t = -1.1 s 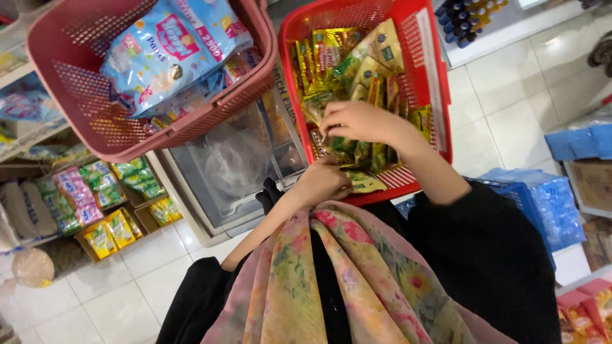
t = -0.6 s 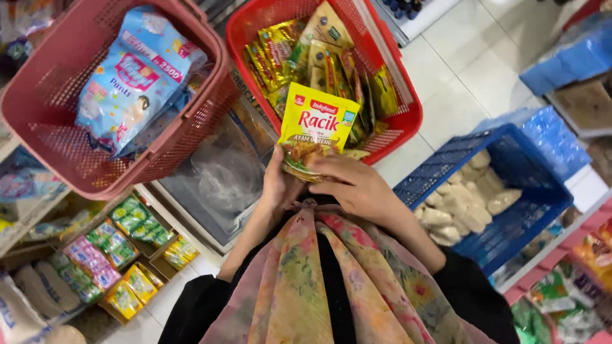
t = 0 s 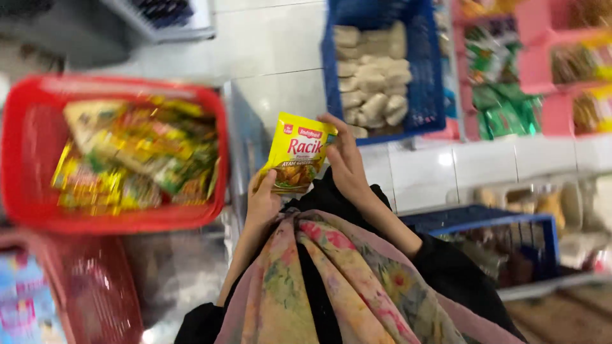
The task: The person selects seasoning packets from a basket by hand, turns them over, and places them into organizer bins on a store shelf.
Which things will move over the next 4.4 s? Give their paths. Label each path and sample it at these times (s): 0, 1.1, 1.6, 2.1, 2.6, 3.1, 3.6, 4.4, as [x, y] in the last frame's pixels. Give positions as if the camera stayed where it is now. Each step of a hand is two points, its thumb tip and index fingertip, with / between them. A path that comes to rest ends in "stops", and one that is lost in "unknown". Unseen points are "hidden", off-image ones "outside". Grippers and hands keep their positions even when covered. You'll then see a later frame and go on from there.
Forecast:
yellow Racik seasoning packets: [296, 153] outside outside [604, 20] stops
left hand: [272, 172]/[279, 162] [591, 9]/[590, 3] [559, 53]/[575, 42] [420, 60]/[425, 43] [208, 145]/[202, 137] [164, 173]/[166, 173] [191, 183]/[189, 179] [141, 157]/[139, 160]
right hand: [328, 149]/[326, 120] outside outside [600, 30]/outside [271, 113]/[261, 107] [203, 157]/[193, 152] [203, 159]/[193, 153] [213, 140]/[204, 135]

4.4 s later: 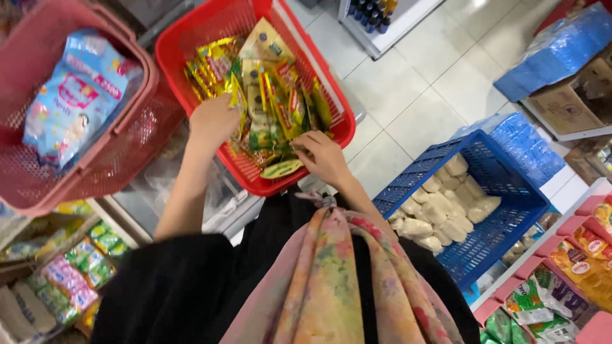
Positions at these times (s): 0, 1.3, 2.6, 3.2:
yellow Racik seasoning packet: [236, 105] [499, 211] outside outside
left hand: [236, 110]/[232, 109] [478, 200]/[489, 212] [600, 322]/outside outside
right hand: [297, 151]/[294, 142] [479, 233]/[522, 220] outside outside

